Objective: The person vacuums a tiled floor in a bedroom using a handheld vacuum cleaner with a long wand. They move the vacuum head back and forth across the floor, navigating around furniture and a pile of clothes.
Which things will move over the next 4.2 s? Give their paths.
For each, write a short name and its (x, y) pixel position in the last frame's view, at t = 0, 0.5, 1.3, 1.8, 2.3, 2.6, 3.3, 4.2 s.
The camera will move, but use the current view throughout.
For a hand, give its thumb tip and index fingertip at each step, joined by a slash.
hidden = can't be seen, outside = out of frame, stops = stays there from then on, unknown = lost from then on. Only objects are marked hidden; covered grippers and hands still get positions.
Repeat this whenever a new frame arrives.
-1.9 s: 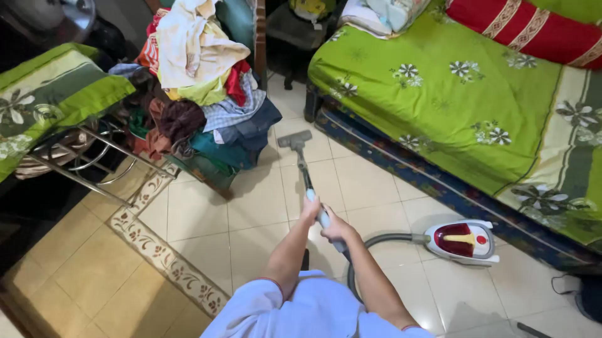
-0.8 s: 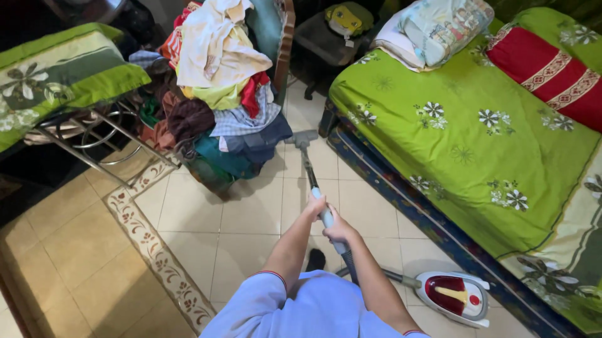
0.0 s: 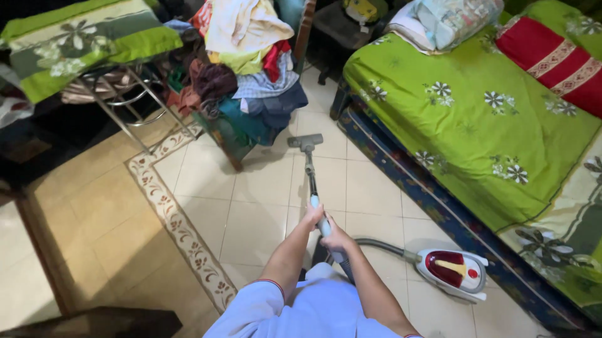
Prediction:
grey vacuum wand with floor head and hose: (313, 190) (302, 215) (307, 274) (286, 266) (238, 246) (217, 236) (173, 194) (166, 198)
left hand: (326, 199)/(311, 196) (323, 222)/(307, 220) (325, 276)/(310, 277) (294, 261)/(282, 263) (249, 244)/(239, 247) (229, 232)/(220, 235) (194, 194)/(185, 198) (188, 199)/(175, 203)
right hand: (314, 248)/(321, 212) (326, 267)/(320, 234) (354, 322)/(333, 287) (322, 307)/(307, 275) (282, 283)/(261, 255) (258, 274)/(240, 244) (212, 227)/(195, 202) (203, 236)/(189, 209)

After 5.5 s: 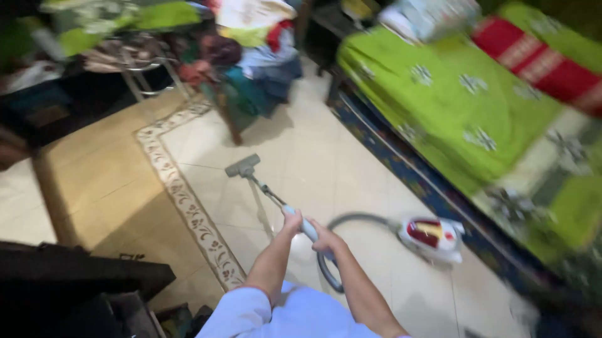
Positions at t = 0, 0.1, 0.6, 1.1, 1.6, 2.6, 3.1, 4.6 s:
grey vacuum wand with floor head and hose: (279, 202) (293, 204) (313, 184) (283, 151) (290, 160) (321, 172) (312, 131) (327, 110)
left hand: (299, 203)/(282, 202) (312, 207)/(295, 206) (330, 192)/(313, 188) (297, 161)/(284, 158) (305, 171)/(291, 167) (339, 186)/(323, 179) (325, 143)/(314, 141) (341, 124)/(325, 119)
right hand: (311, 247)/(306, 217) (319, 252)/(315, 218) (326, 236)/(330, 202) (286, 197)/(292, 167) (294, 205)/(301, 176) (320, 219)/(330, 188) (307, 171)/(318, 145) (326, 140)/(336, 121)

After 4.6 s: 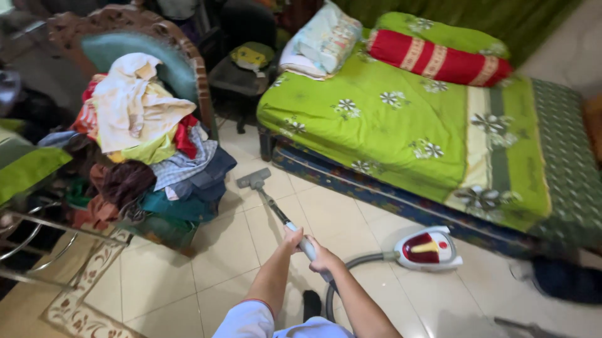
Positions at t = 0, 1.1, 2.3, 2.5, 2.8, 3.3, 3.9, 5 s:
grey vacuum wand with floor head and hose: (285, 220) (330, 324) (356, 300) (354, 289) (356, 296) (343, 323) outside (256, 273)
left hand: (306, 224)/(284, 221) (349, 337)/(336, 327) (369, 314)/(354, 297) (369, 304)/(354, 288) (373, 317)/(358, 298) (353, 333)/(341, 321) outside/(306, 337) (273, 272)/(263, 269)
right hand: (308, 270)/(304, 235) outside outside/(357, 337) outside/(357, 329) outside/(359, 335) outside outside outside/(271, 296)

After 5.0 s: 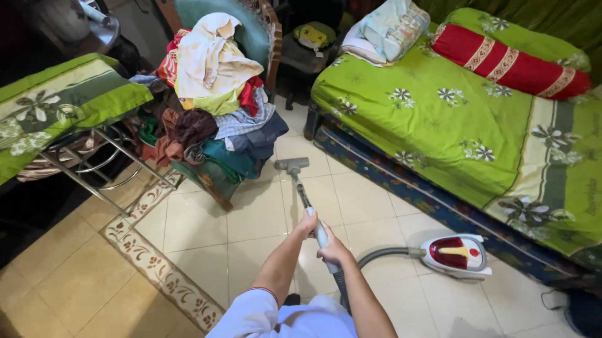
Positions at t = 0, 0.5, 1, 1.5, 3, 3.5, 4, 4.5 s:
grey vacuum wand with floor head and hose: (307, 203) (311, 161) (312, 147) (310, 157) (335, 219) (328, 246) (295, 261) (241, 250)
left hand: (320, 207)/(310, 206) (322, 167)/(313, 167) (323, 153)/(311, 154) (318, 163)/(308, 164) (342, 221)/(331, 224) (334, 243)/(323, 249) (309, 255)/(296, 263) (256, 241)/(247, 247)
right hand: (316, 256)/(318, 221) (324, 204)/(323, 175) (328, 185)/(324, 159) (327, 198)/(319, 169) (383, 263)/(355, 231) (393, 275)/(354, 251) (351, 283)/(317, 259) (282, 274)/(265, 248)

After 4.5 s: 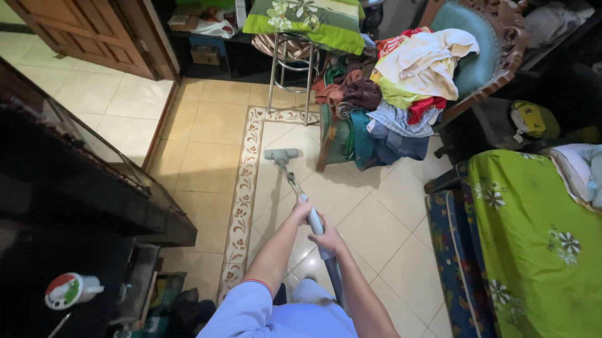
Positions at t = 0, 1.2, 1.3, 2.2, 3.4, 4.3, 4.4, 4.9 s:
grey vacuum wand with floor head and hose: (299, 191) (286, 138) (282, 141) (238, 196) (192, 145) (198, 148) (205, 153) (247, 165)
left hand: (313, 198)/(304, 196) (293, 148)/(284, 148) (289, 151)/(280, 152) (251, 199)/(241, 201) (209, 143)/(198, 151) (223, 153)/(205, 155) (230, 158)/(211, 157) (268, 178)/(252, 171)
right hand: (304, 234)/(313, 207) (297, 177)/(297, 152) (294, 181)/(292, 156) (268, 237)/(255, 206) (225, 176)/(213, 152) (219, 178)/(217, 155) (222, 186)/(222, 161) (251, 206)/(258, 180)

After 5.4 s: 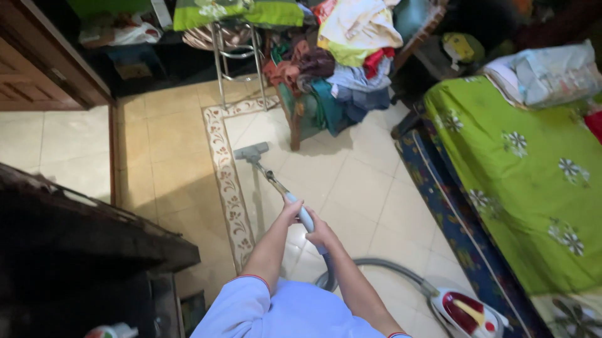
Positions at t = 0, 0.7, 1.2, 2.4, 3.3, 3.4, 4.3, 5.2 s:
grey vacuum wand with floor head and hose: (284, 191) (357, 248) (365, 235) (380, 220) (391, 180) (390, 170) (383, 161) (393, 256)
left hand: (305, 197)/(283, 192) (377, 263)/(352, 244) (379, 255)/(359, 236) (391, 244)/(372, 222) (395, 202)/(379, 186) (395, 192)/(380, 177) (392, 178)/(377, 170) (394, 277)/(387, 264)
right hand: (301, 233)/(301, 203) (368, 309)/(377, 275) (364, 292)/(380, 262) (375, 271)/(392, 247) (382, 221)/(399, 200) (381, 209)/(398, 190) (376, 196)/(392, 179) (360, 291)/(390, 280)

